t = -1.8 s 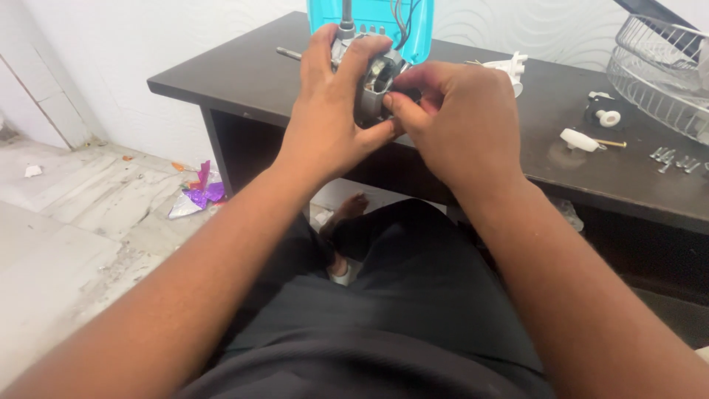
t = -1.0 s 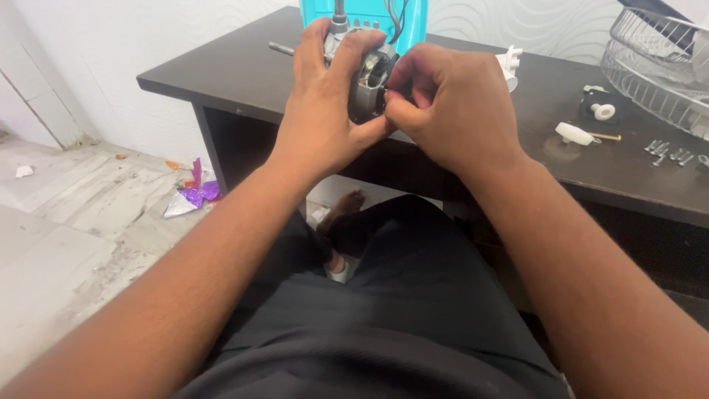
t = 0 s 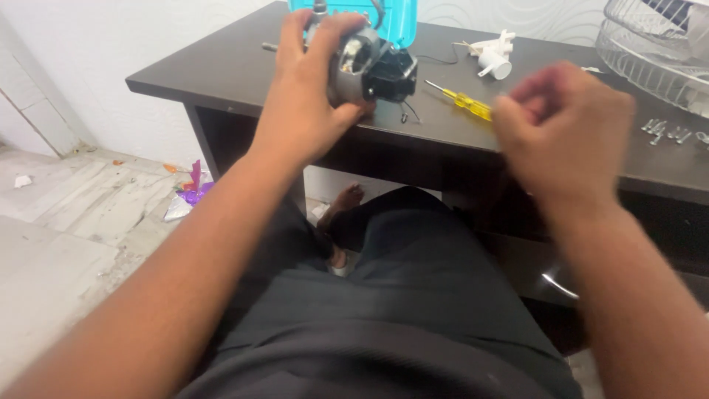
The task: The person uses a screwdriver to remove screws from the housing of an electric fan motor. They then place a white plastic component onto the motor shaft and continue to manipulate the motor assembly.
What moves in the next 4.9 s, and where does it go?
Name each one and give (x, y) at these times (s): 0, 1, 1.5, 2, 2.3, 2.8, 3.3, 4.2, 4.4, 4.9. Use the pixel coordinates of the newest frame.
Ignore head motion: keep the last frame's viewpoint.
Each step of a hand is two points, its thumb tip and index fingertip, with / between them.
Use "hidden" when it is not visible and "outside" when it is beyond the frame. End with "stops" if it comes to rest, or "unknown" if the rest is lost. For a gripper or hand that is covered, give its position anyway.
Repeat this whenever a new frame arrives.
grey metal fan motor: (366, 67) (367, 56) (370, 67) (365, 63) (357, 46) (342, 17) outside (285, 8) (291, 11) (299, 19)
left hand: (368, 107)/(354, 21) (399, 95)/(348, 18) (394, 120)/(358, 24) (398, 103)/(346, 18) (395, 81)/(334, 6) outside outside outside outside/(304, 3) outside/(312, 10)
right hand: (507, 100)/(517, 103) (543, 134)/(556, 134) (543, 136)/(559, 137) (542, 136)/(560, 136) (545, 134)/(558, 134) (546, 131)/(556, 128) (548, 130)/(557, 126) (591, 53)/(619, 47) (567, 76)/(598, 38) (584, 102)/(586, 59)

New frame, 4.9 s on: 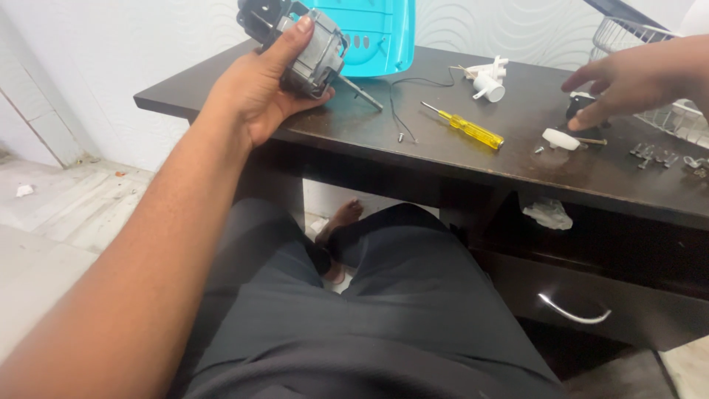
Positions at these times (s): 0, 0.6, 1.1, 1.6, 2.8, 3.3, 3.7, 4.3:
grey metal fan motor: (305, 47) (319, 47) (321, 49) (325, 56) (319, 59) (308, 62) (308, 66) (302, 61)
black gearbox cover with white knob: (582, 110) (584, 108) (580, 106) (580, 106) (400, 16) (325, 48) (312, 48) (298, 27)
left hand: (302, 26)/(317, 38) (347, 56)/(322, 34) (350, 51)/(332, 47) (353, 58)/(331, 56) (344, 65)/(320, 55) (352, 65)/(332, 63) (353, 68)/(334, 59) (337, 71)/(332, 61)
right hand: (578, 127)/(579, 87) (608, 118)/(582, 104) (595, 84)/(594, 73) (570, 83)/(590, 73) outside (353, 31)/(328, 30) (337, 33)/(325, 36) (335, 1)/(331, 23)

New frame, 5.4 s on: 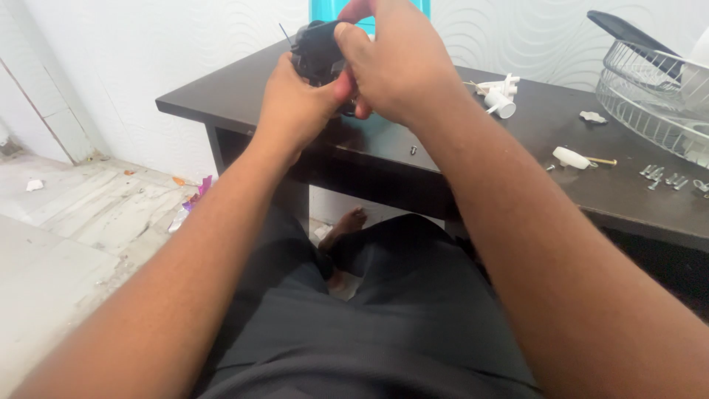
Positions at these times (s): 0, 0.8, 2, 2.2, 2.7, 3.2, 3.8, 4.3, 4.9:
grey metal fan motor: (319, 67) (306, 66) (314, 68) (317, 66) (313, 67) (308, 83) (348, 74) (349, 76) (343, 72)
black gearbox cover with white knob: (321, 42) (332, 32) (330, 58) (333, 61) (325, 67) (316, 68) (332, 81) (328, 85) (320, 79)
left hand: (359, 72)/(333, 65) (338, 104)/(309, 57) (365, 83)/(322, 59) (363, 86)/(317, 57) (342, 100)/(311, 44) (330, 108)/(299, 47) (321, 105)/(316, 61) (312, 102)/(315, 64) (310, 78)/(309, 50)
right hand: (344, 31)/(344, 28) (358, 48)/(339, 53) (354, 43)/(367, 76) (352, 41)/(364, 74) (326, 78)/(347, 56) (328, 71)/(348, 72) (336, 74)/(341, 101) (334, 79)/(339, 101) (318, 81)/(338, 92)

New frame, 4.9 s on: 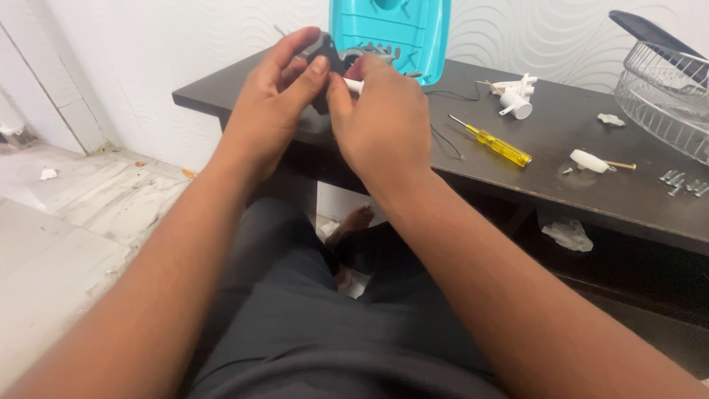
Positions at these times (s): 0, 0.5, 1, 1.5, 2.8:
grey metal fan motor: (354, 62) (353, 63) (357, 63) (358, 65) (371, 61)
black gearbox cover with white knob: (331, 69) (337, 81) (351, 80) (351, 82) (355, 76)
left hand: (322, 67)/(321, 39) (324, 106)/(309, 112) (322, 117)/(326, 105) (327, 89)/(330, 58) (360, 93)/(323, 61)
right hand: (329, 71)/(349, 82) (335, 89)/(359, 84) (317, 71)/(359, 88) (325, 75)/(352, 85) (371, 84)/(380, 78)

